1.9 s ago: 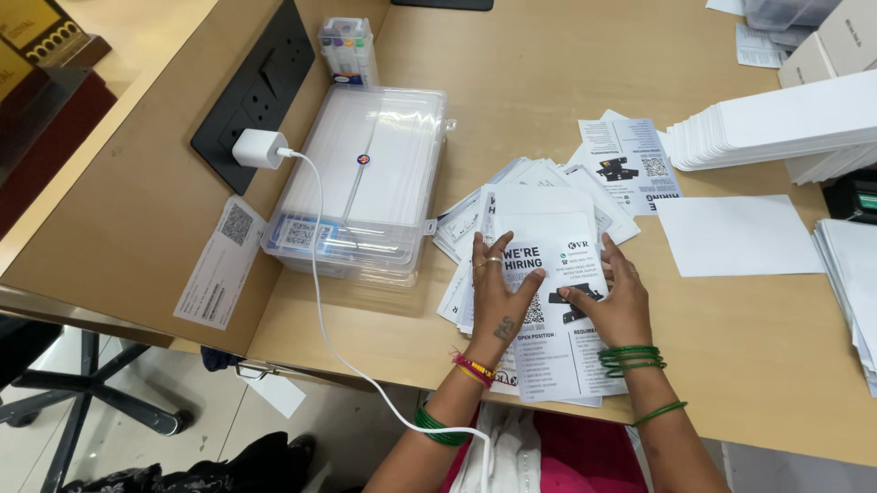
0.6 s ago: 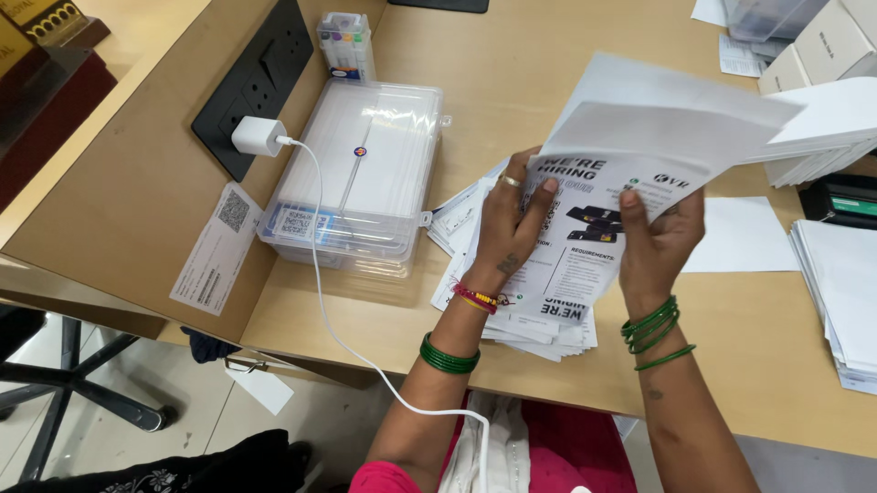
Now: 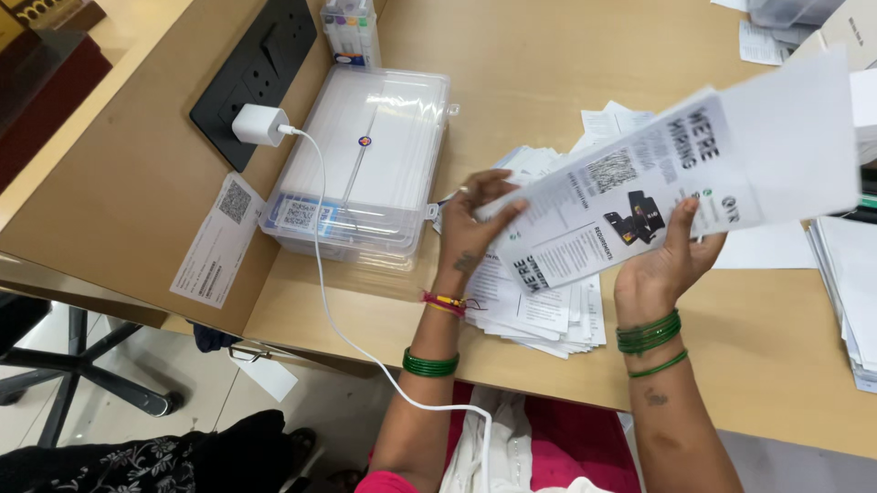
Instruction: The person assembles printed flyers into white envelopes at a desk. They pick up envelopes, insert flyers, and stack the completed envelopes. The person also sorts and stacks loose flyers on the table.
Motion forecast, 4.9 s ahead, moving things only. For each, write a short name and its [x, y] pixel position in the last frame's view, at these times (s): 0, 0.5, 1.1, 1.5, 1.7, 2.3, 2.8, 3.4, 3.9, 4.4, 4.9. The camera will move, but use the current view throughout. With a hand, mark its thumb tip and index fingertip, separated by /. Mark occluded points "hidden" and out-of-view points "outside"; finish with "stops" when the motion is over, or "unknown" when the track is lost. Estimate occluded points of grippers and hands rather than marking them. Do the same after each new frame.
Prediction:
bundle of hiring flyers: [658, 185] [612, 223] [616, 240] [596, 241] [593, 231] [600, 237] [620, 244] outside outside outside outside
bundle of hiring flyers: [534, 304] [534, 304] [534, 304] [534, 304] [534, 304] [534, 304] [534, 304] [534, 304] [534, 304] [534, 304] [594, 245]
left hand: [526, 204]/[507, 169] [522, 234]/[517, 211] [535, 242]/[535, 224] [514, 225]/[508, 206] [521, 219]/[511, 202] [545, 233]/[529, 199] [552, 231]/[543, 208] [814, 246]/[803, 206] [847, 316]/[858, 289] [827, 305]/[805, 245] [582, 277]/[536, 232]
right hand: [693, 201]/[710, 186] [655, 264]/[670, 231] [649, 270]/[650, 234] [656, 280]/[664, 252] [659, 253]/[657, 232] [631, 265]/[670, 232] [637, 263]/[640, 259] outside outside [833, 294]/outside [584, 265]/[611, 258]

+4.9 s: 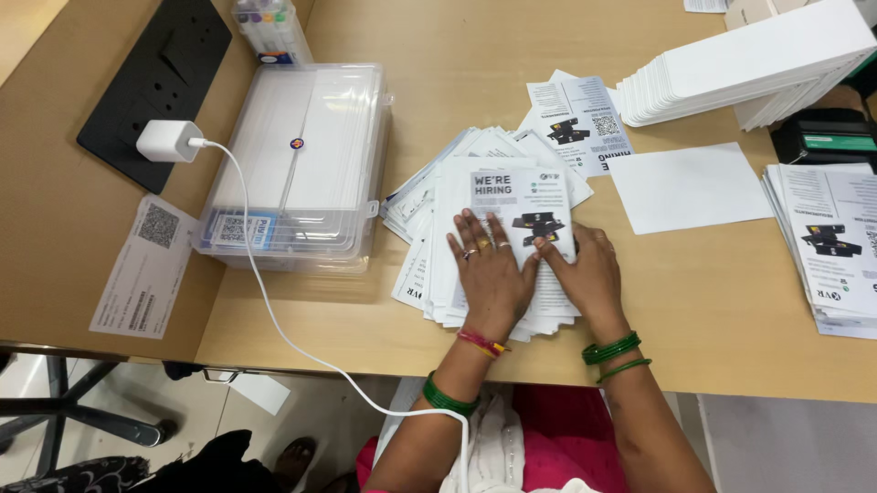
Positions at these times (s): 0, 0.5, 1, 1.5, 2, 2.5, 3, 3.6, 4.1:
bundle of hiring flyers: [510, 226] [529, 245] [645, 199] [753, 201] [737, 202] [748, 189] [876, 208] outside outside
left hand: [536, 253]/[485, 214] [531, 245]/[483, 208] [579, 211]/[539, 148] [639, 197]/[629, 154] [636, 224]/[622, 180] [652, 226]/[633, 183] [779, 246]/[765, 215] [818, 266]/[799, 214] [829, 228]/[840, 241]
right hand: [537, 241]/[564, 229] [564, 237]/[580, 219] [631, 221]/[649, 194] [681, 213]/[722, 186] [672, 224]/[698, 204] outside [845, 274]/[853, 274] outside outside

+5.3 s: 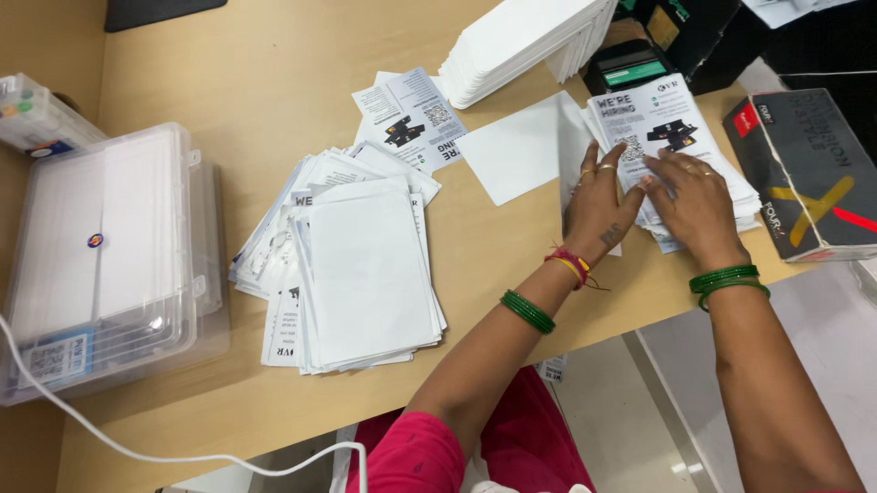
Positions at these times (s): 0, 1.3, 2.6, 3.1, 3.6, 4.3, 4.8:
bundle of hiring flyers: [669, 144] [586, 218] stops
bundle of blank-backed white sheets: [370, 274] [380, 271] [417, 265] [432, 270] [450, 266] [495, 194] [497, 194]
single white sheet: [578, 171] [491, 221] hidden hidden hidden hidden hidden
left hand: [640, 191]/[622, 143] [404, 278]/[345, 238] [397, 246]/[371, 228] [421, 243]/[360, 217] [437, 262]/[412, 226] stops
right hand: [642, 180]/[644, 160] [509, 246]/[507, 232] [439, 352]/[416, 315] [450, 271]/[481, 223] [464, 281]/[503, 229] [484, 246]/[507, 198] [489, 240]/[504, 210]

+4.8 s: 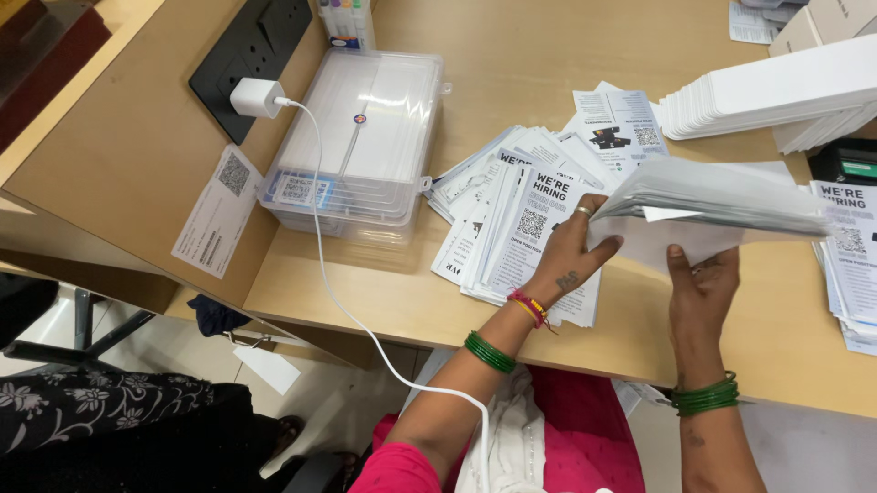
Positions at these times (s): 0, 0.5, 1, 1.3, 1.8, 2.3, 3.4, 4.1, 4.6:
bundle of blank-backed white sheets: [706, 212] [677, 240] [796, 251] outside outside outside stops
bundle of hiring flyers: [551, 240] [551, 240] [551, 240] [551, 240] [551, 240] [551, 240] [626, 270] [772, 235] outside
left hand: [617, 245]/[605, 211] [640, 268]/[630, 241] [729, 286]/[713, 253] [859, 306]/[829, 277] outside/[847, 298] [635, 289]/[586, 231] [635, 272]/[582, 226] [686, 252]/[685, 225] [782, 294]/[799, 243]
right hand: [670, 251]/[697, 231] [684, 287]/[698, 262] [777, 318]/[809, 294] outside outside [848, 281]/[858, 265] [634, 277]/[692, 252] [746, 274]/[769, 256] [876, 316]/outside

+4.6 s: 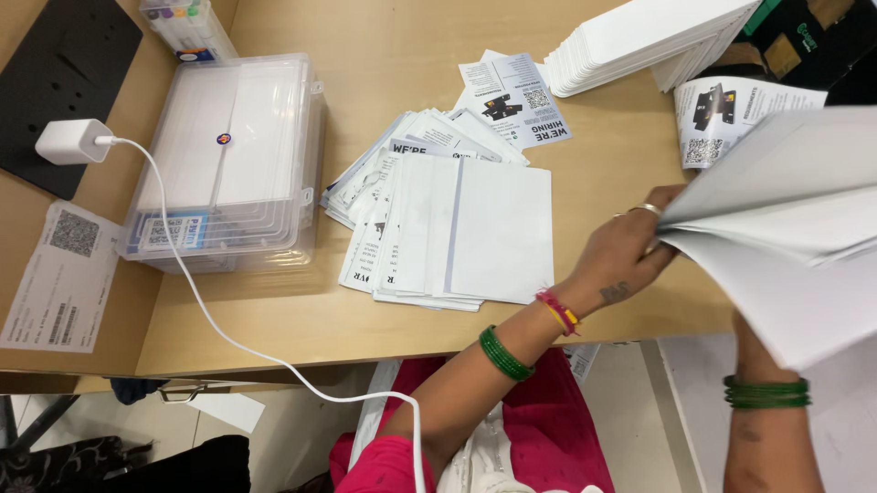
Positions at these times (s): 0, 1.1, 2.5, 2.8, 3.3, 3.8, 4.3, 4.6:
bundle of hiring flyers: [781, 226] [838, 257] [776, 195] [789, 182] [792, 191] [761, 183] [751, 191] [751, 191]
single flyer with blank white back: [740, 116] [728, 111] [720, 117] [714, 123] [705, 139] hidden hidden hidden
left hand: [674, 242]/[678, 191] [687, 194]/[691, 162] [679, 205]/[700, 176] [717, 190]/[703, 160] [714, 206]/[711, 170] [773, 191]/[713, 182] [705, 232]/[659, 195] [500, 245]/[434, 212]
right hand: [763, 241]/[779, 227] [866, 294]/outside [811, 214]/[830, 187] [832, 202]/[839, 180] [828, 213]/[836, 193] [769, 200]/[802, 172] [746, 188]/[782, 164] [606, 220]/[634, 183]

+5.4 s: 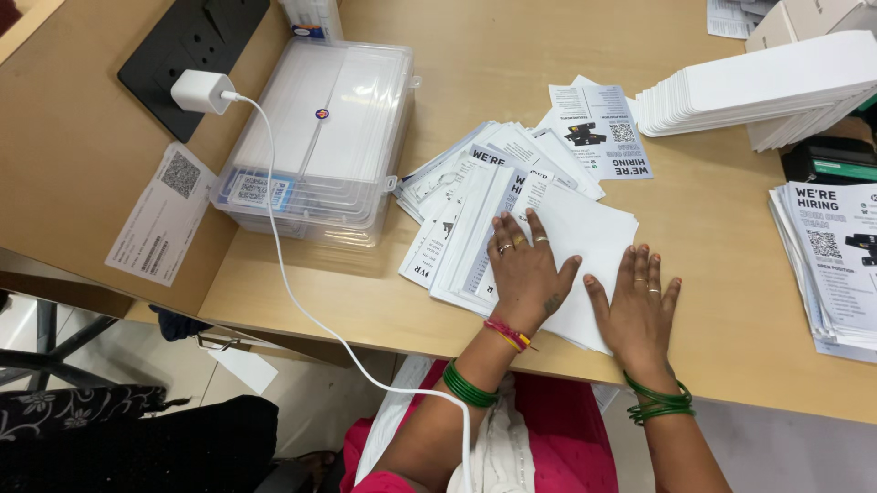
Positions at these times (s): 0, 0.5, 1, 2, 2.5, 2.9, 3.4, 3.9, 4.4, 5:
bundle of blank-backed white sheets: [573, 263] [582, 265] [769, 244] outside outside [871, 257] stops
bundle of hiring flyers: hidden hidden [532, 251] [532, 251] [532, 251] [532, 251] [532, 251] [561, 262] [566, 253] [685, 227]
left hand: [579, 261]/[527, 213] [574, 237]/[543, 223] [656, 240]/[654, 205] [811, 308]/[779, 243] [854, 343]/[860, 292] [813, 359]/[834, 303] [639, 301]/[595, 231] [561, 277]/[514, 228] [567, 234]/[536, 212] [619, 234]/[616, 197]
right hand: [589, 279]/[636, 251] [589, 277]/[637, 249] [731, 264]/[770, 244] outside outside [848, 272]/[865, 251] [703, 280]/[752, 243] [575, 297]/[594, 258] [573, 293]/[593, 254] [674, 253]/[720, 226]

